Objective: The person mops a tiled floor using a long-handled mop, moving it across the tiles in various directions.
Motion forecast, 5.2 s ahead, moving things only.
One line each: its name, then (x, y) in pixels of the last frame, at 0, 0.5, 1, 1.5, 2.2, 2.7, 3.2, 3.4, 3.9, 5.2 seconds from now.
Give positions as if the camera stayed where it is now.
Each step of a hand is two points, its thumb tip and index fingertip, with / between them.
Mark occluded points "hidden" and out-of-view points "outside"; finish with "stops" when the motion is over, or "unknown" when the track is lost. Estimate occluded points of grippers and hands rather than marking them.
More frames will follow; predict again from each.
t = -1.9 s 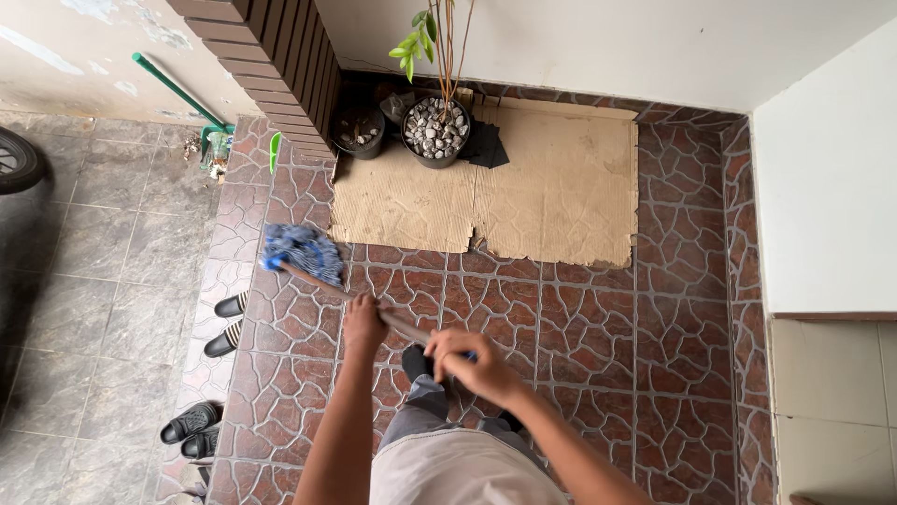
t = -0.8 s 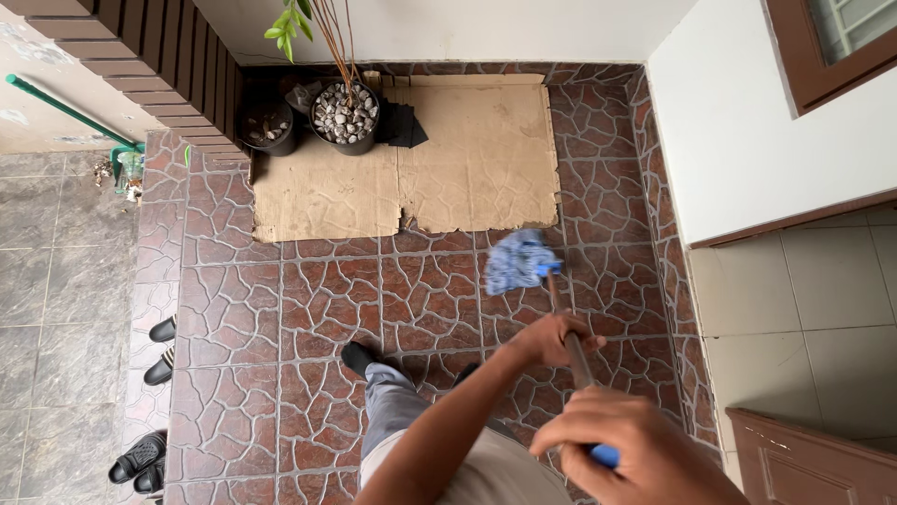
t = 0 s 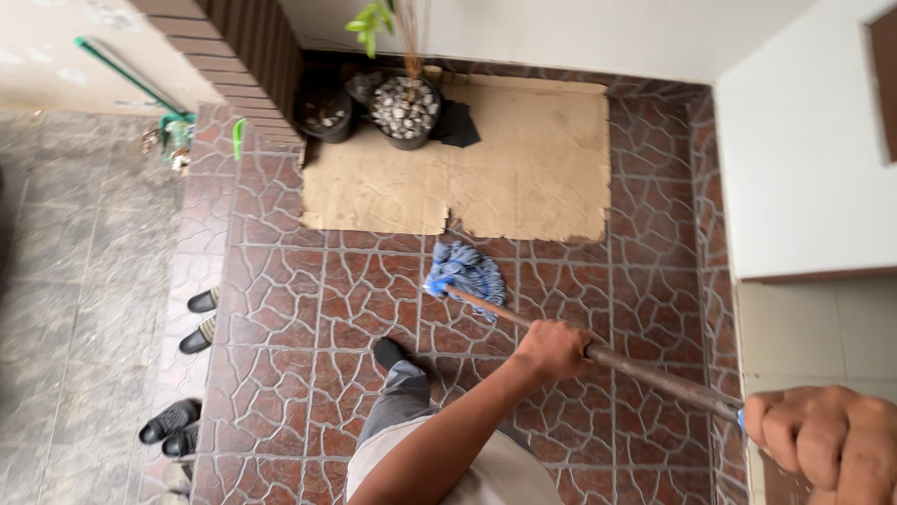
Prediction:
long-handled mop with blue string head: (516, 318) (312, 272) (246, 277) (446, 308) (541, 353) (407, 344) (257, 324) (209, 299) (166, 238) (150, 238)
left hand: (597, 363)/(597, 347) (387, 285)/(385, 279) (343, 278)/(331, 277) (522, 338)/(530, 327) (598, 386)/(606, 384) (459, 358)/(456, 349) (335, 319)/(332, 319) (294, 300)/(299, 292) (252, 265)/(252, 257) (256, 249)/(263, 242)
right hand: (875, 502)/(857, 502) (467, 304)/(470, 309) (376, 313)/(379, 328) (637, 408)/(638, 441) outside/(847, 502) (606, 417)/(585, 398) (333, 400)/(330, 405) (252, 378)/(252, 381) (175, 379)/(167, 366) (93, 365)/(108, 378)

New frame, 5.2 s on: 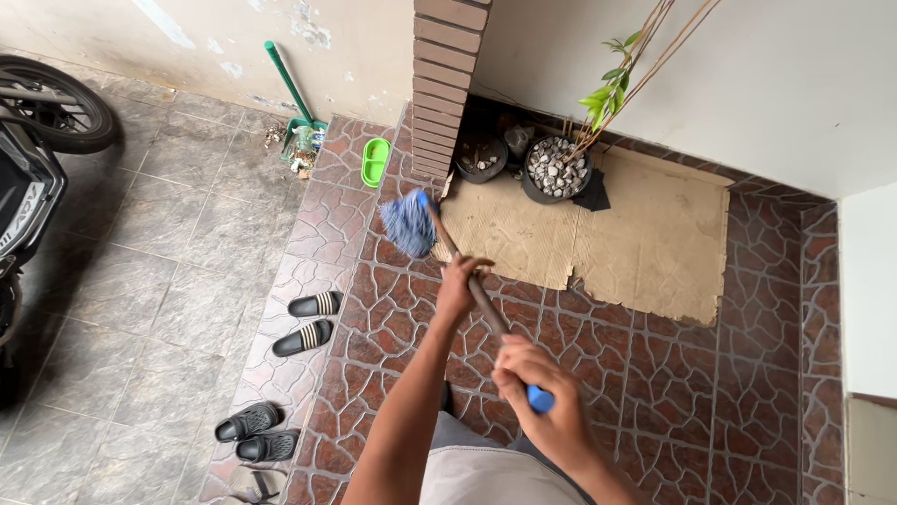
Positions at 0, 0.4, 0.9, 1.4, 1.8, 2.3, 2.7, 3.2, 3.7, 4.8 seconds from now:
long-handled mop with blue string head: (453, 250) (439, 246) (354, 348) (322, 474) (338, 483) (362, 332) (370, 299) (373, 377) outside (486, 375)
left hand: (488, 270)/(491, 264) (496, 259)/(486, 261) (433, 296)/(424, 300) (361, 389)/(353, 394) (369, 400)/(367, 397) (411, 261)/(407, 258) (428, 250)/(424, 259) (421, 295)/(419, 306) (380, 449)/(366, 437) (503, 383)/(502, 381)
right hand: (500, 373)/(504, 386) (559, 324)/(549, 351) (469, 242)/(486, 284) (300, 320)/(324, 340) (328, 348)/(342, 363) (401, 260)/(408, 277) (434, 323)/(431, 319) (408, 210)/(438, 233) (315, 382)/(332, 399) outside

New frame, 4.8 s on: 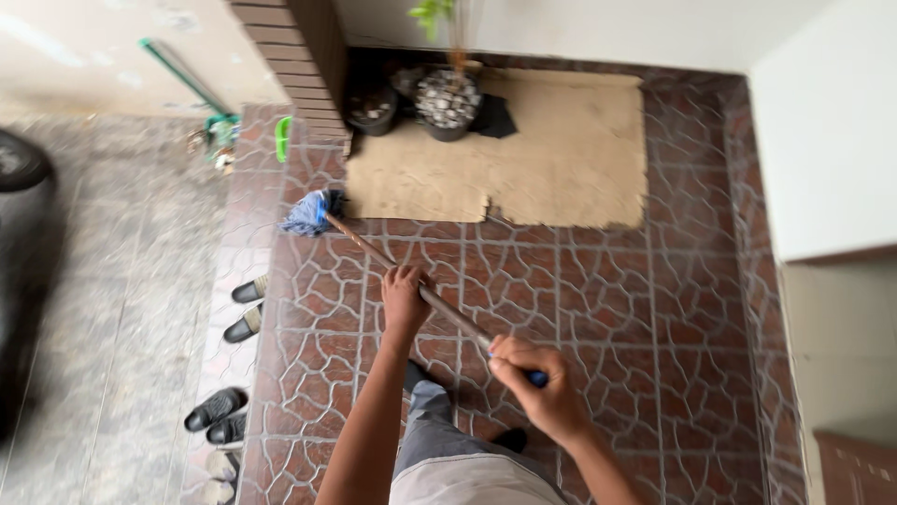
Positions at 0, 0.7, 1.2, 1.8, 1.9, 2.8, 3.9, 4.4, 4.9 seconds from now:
long-handled mop with blue string head: (384, 261) (738, 326) (810, 317) (613, 234) (587, 233) outside outside (862, 75) outside
left hand: (430, 284)/(428, 283) (716, 364)/(719, 363) (785, 386)/(794, 375) (630, 285)/(621, 277) (600, 282)/(595, 266) (896, 337)/outside (880, 289)/outside (795, 141)/(806, 124) (872, 208)/(885, 205)
right hand: (494, 366)/(506, 388) (855, 487)/(848, 492) outside (878, 270)/(844, 277) (825, 249)/(800, 263) outside outside outside outside

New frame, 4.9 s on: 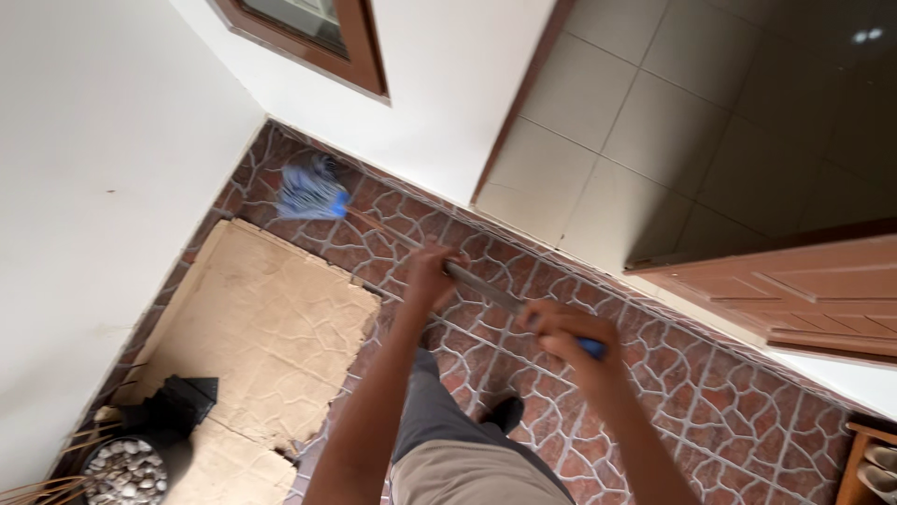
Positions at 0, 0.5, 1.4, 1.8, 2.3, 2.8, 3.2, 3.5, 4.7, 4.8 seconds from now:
long-handled mop with blue string head: (411, 244) (642, 329) (401, 278) (302, 271) (437, 282) (610, 354) (562, 321) (465, 275) (408, 208) (467, 219)
left hand: (461, 269)/(463, 259) (698, 362)/(688, 368) (467, 300)/(471, 294) (355, 288)/(347, 267) (510, 297)/(498, 299) (677, 387)/(667, 390) (627, 361)/(634, 356) (526, 308)/(528, 298) (454, 245)/(446, 215) (508, 252)/(506, 233)
right hand: (548, 341)/(540, 347) outside (597, 366)/(598, 379) (399, 327)/(407, 341) (647, 356)/(624, 368) (812, 484)/outside (842, 484)/(855, 500) (670, 383)/(664, 404) (566, 284)/(582, 292) (645, 291)/(647, 293)

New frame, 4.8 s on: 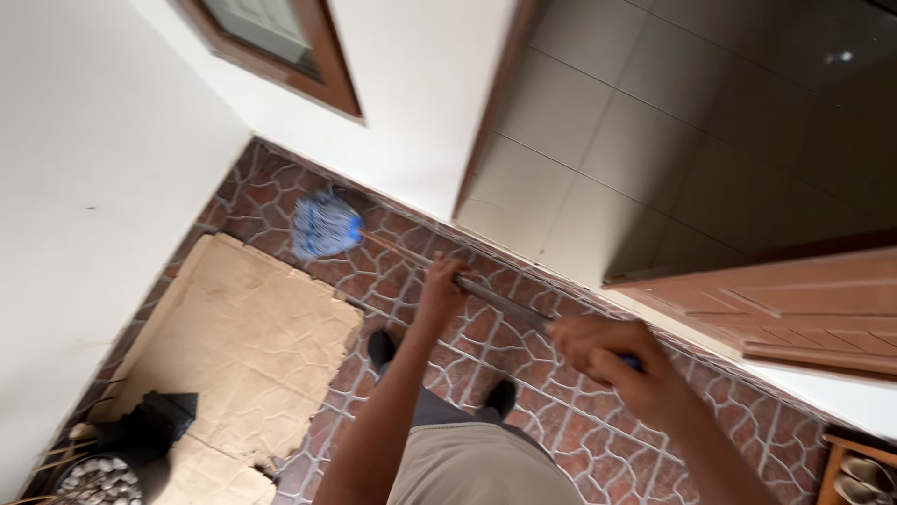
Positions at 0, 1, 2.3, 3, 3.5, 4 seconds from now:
long-handled mop with blue string head: (423, 262) (570, 328) (362, 231) (567, 295) (448, 277) (339, 276)
left hand: (473, 288)/(471, 269) (613, 361)/(614, 352) (402, 285)/(382, 266) (615, 321)/(628, 312) (497, 298)/(501, 284) (396, 315)/(360, 296)
right hand: (589, 356)/(591, 359) (883, 500)/outside (439, 257)/(475, 261) (819, 367)/(842, 372) (653, 342)/(657, 342) (400, 308)/(424, 319)

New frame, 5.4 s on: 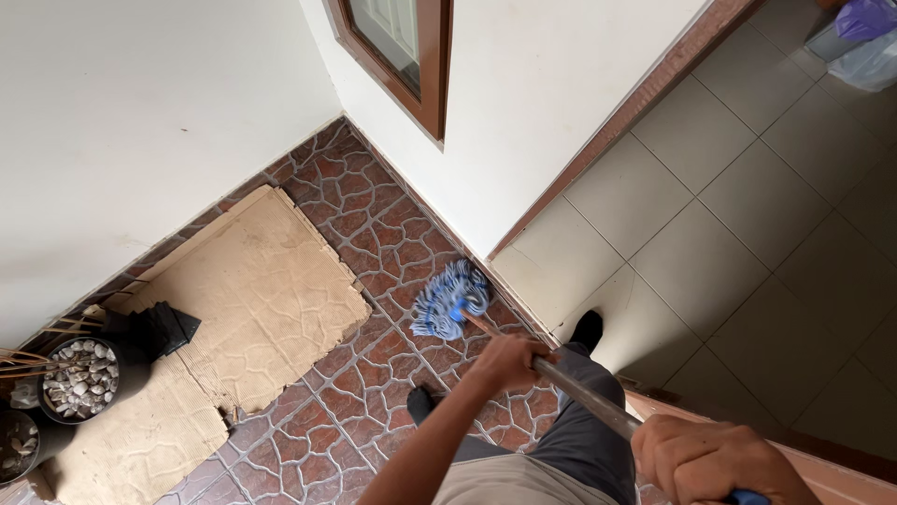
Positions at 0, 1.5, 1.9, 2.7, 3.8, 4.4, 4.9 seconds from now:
long-handled mop with blue string head: (492, 331) (403, 254) (462, 311) (422, 307) (407, 252) (511, 335) (436, 284)
left hand: (541, 371)/(553, 362) (438, 304)/(415, 269) (536, 326)/(514, 340) (478, 336)/(486, 331) (455, 302)/(428, 266) (566, 373)/(585, 364) (481, 314)/(472, 315)
right hand: (669, 501)/outside (494, 332)/(527, 353) (617, 441)/(633, 445) (554, 452)/(577, 459) (510, 329)/(521, 354) (675, 461)/(707, 482) (534, 440)/(550, 440)

